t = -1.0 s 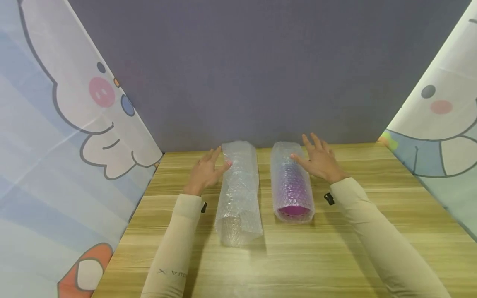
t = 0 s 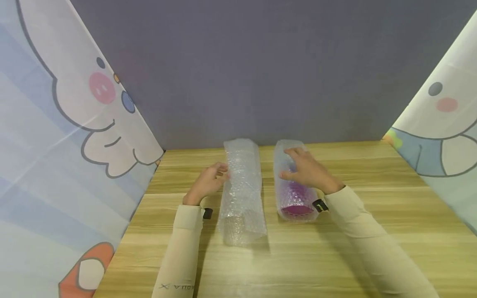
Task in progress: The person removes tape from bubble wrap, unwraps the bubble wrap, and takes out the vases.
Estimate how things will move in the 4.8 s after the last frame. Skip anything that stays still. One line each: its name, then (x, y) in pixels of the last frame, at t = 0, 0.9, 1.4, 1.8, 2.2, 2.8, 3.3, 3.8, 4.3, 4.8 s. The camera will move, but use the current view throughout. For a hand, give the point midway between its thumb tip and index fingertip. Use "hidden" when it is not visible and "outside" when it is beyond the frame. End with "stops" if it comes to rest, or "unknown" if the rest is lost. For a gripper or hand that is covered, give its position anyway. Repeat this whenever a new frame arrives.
bubble-wrapped purple and blue vase: (294, 182) (305, 182) (311, 182) (307, 184) (320, 184) (329, 184) stops
clear bubble wrap sheet: (242, 192) (242, 192) (242, 192) (243, 193) (246, 193) (251, 193) stops
left hand: (228, 171) (230, 173) (231, 172) (232, 172) (235, 171) (242, 172) (245, 174) stops
right hand: (283, 162) (302, 174) (318, 176) (299, 193) (324, 190) (324, 185) (298, 180) (255, 185) (258, 183) (253, 175)

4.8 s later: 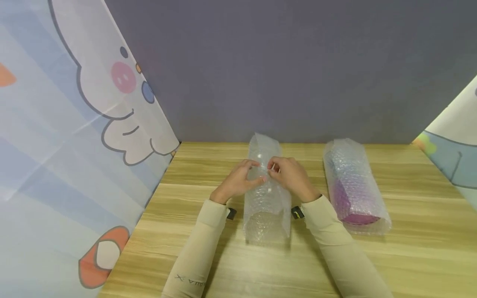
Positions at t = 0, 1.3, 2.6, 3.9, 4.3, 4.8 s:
clear bubble wrap sheet: (267, 190) (268, 191) (269, 191) (275, 194) (280, 195) (279, 195)
left hand: (263, 172) (265, 172) (266, 170) (268, 173) (268, 179) (266, 183)
right hand: (270, 172) (266, 169) (270, 167) (300, 159) (306, 162) (309, 165)

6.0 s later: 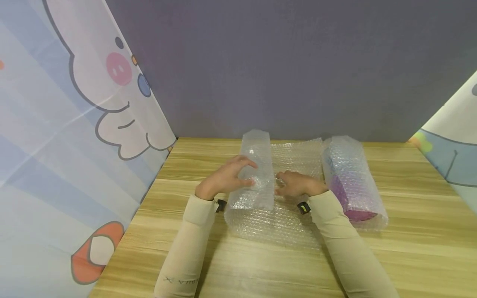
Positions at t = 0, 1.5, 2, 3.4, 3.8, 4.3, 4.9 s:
clear bubble wrap sheet: (271, 190) (264, 189) (256, 189) (255, 191) (253, 192) stops
left hand: (256, 178) (219, 161) (192, 166) (179, 186) (176, 190) (200, 172) (231, 183)

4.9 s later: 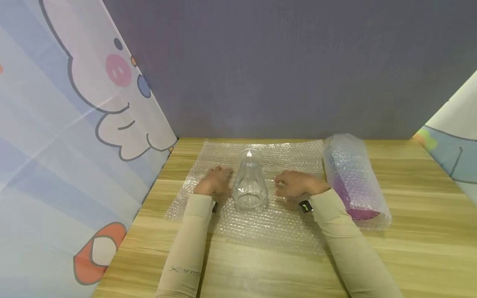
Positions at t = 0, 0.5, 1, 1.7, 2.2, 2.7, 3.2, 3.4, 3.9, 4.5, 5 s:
clear glass vase: (250, 181) (250, 181) (250, 182) (249, 182) (250, 181) (250, 174) (259, 158) (262, 154) (269, 149) (272, 150) (268, 137)
right hand: (276, 191) (270, 174) (257, 175) (248, 177) (246, 180) (250, 174) (258, 161) (261, 156) (267, 148) (270, 152) (265, 137)

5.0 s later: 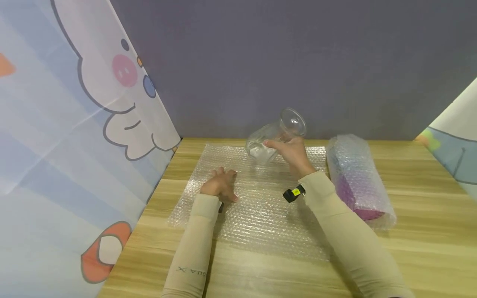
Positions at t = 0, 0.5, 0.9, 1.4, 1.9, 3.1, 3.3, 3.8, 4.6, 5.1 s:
clear glass vase: (274, 137) (272, 128) (275, 131) (275, 133) (272, 132) (269, 130) stops
right hand: (270, 138) (269, 125) stops

